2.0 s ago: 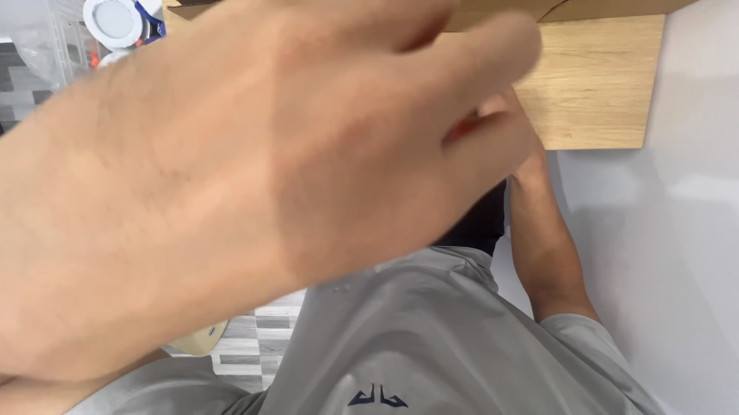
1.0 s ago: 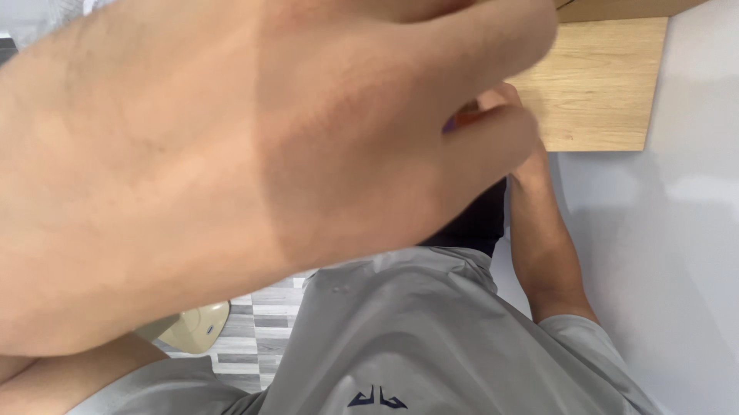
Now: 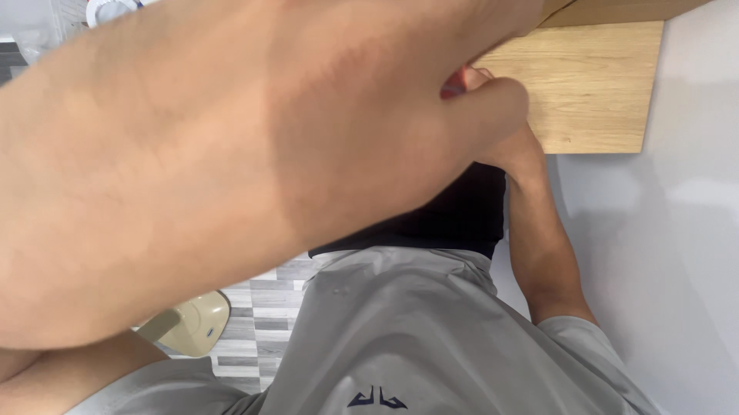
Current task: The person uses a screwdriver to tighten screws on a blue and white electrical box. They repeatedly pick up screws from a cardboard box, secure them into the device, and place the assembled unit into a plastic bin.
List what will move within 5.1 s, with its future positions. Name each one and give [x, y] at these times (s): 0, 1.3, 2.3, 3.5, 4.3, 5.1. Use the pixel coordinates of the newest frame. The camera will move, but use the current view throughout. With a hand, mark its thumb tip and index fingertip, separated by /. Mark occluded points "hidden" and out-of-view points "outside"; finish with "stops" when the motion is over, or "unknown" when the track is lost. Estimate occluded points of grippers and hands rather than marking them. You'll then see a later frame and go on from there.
orange-handled screwdriver: hidden hidden [36, 3] outside [215, 180] [299, 230]
blue and white electrical socket box: hidden [430, 112] [425, 109] [439, 119] [415, 85] [415, 85]
small silver screw: hidden hidden hidden hidden [353, 62] [433, 186]
left hand: [332, 132]/[335, 112] [464, 152]/[470, 106] [31, 72]/outside [189, 38]/outside [179, 222]/[70, 264] [285, 243]/[194, 248]
right hand: [464, 111]/[465, 120] [425, 135]/[444, 112] [431, 145]/[442, 92] [444, 147]/[469, 108] [438, 119]/[463, 72] [440, 184]/[440, 159]

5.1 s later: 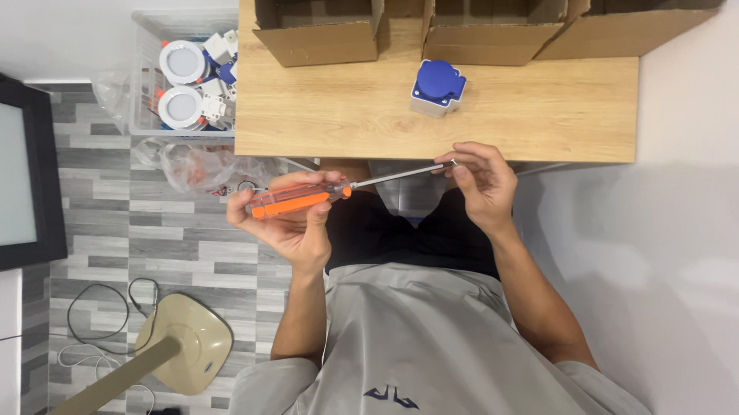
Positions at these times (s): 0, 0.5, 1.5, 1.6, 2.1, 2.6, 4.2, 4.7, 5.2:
orange-handled screwdriver: [337, 191] [341, 182] [329, 177] [303, 170] [236, 106] [343, 49] hidden hidden hidden
blue and white electrical socket box: [438, 88] [438, 88] [438, 88] [438, 88] [432, 87] [432, 103] stops
small silver screw: [454, 163] [455, 159] [442, 146] [416, 128] [365, 83] [397, 92] hidden hidden hidden
left hand: [324, 203]/[249, 196] [327, 194]/[254, 181] [321, 195]/[230, 186] [292, 193]/[201, 193] [202, 109]/[81, 127] [359, 45]/[319, 15] unknown
right hand: [458, 172]/[458, 152] [460, 171]/[462, 164] [439, 163]/[443, 142] [444, 134]/[458, 103] [409, 102]/[442, 67] [430, 130]/[425, 83] stops

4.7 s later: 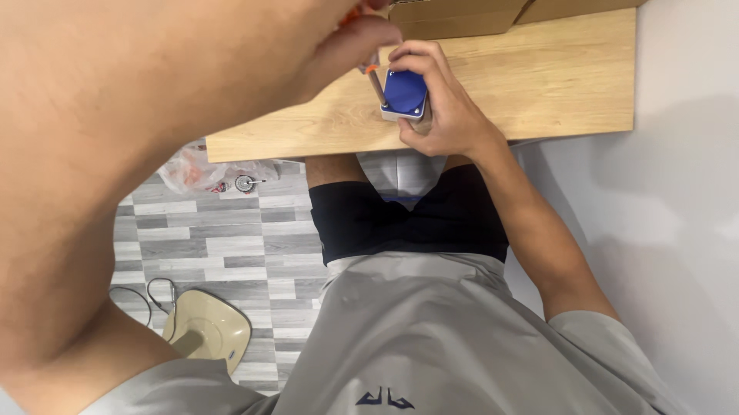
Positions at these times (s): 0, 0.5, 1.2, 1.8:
orange-handled screwdriver: hidden hidden [386, 44] [361, 49]

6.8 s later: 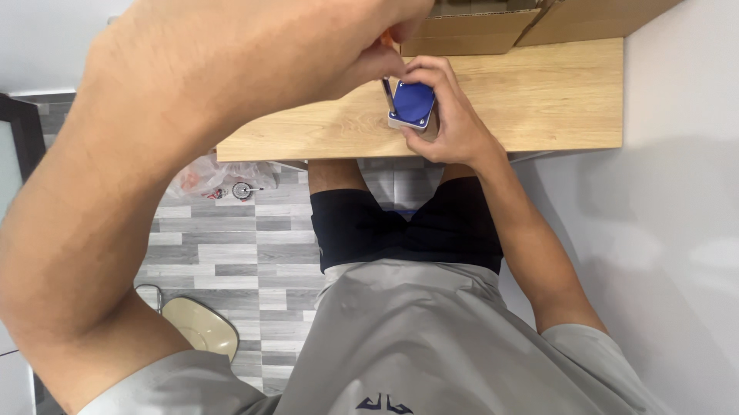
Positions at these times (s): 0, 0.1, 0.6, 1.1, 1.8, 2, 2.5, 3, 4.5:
orange-handled screwdriver: [386, 44] [381, 50] [380, 51] [370, 68] [326, 66] [348, 91] [356, 100] [358, 109] [358, 109]
blue and white electrical socket box: [412, 105] [412, 105] [413, 104] [417, 104] [410, 106] [409, 112] [444, 133] [407, 157] [343, 203]
left hand: [400, 51]/[357, 50] [389, 53]/[375, 61] [393, 89]/[400, 47] [399, 109]/[400, 50] [344, 72]/[342, 37] [369, 102]/[374, 73] [376, 113]/[387, 92] [393, 161]/[398, 114] [314, 184]/[343, 172]
right hand: [406, 133]/[405, 85] [407, 132]/[405, 84] [407, 131]/[406, 83] [394, 137]/[408, 76] [399, 135]/[409, 77] [397, 136]/[413, 76] [427, 162]/[459, 100] [395, 180]/[403, 127] [368, 204]/[360, 188]

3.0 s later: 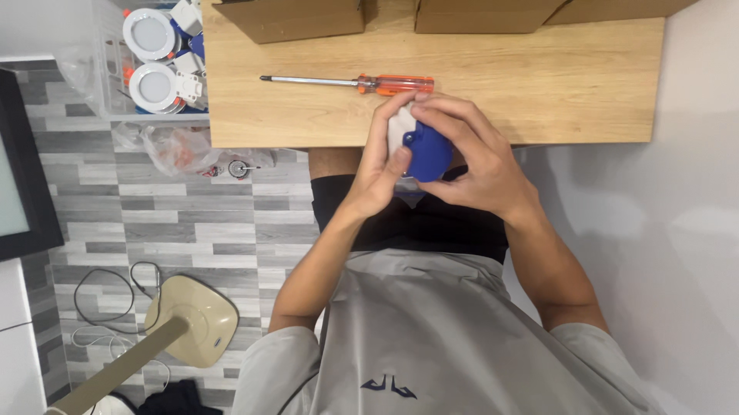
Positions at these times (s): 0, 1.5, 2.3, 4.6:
blue and white electrical socket box: [419, 146] [345, 191] [300, 198] hidden
left hand: [404, 151]/[410, 96] [315, 170]/[347, 158] [275, 192]/[303, 178] outside
right hand: [405, 171]/[417, 114] [373, 195]/[365, 176] [292, 222]/[282, 191] [385, 163]/[386, 158]

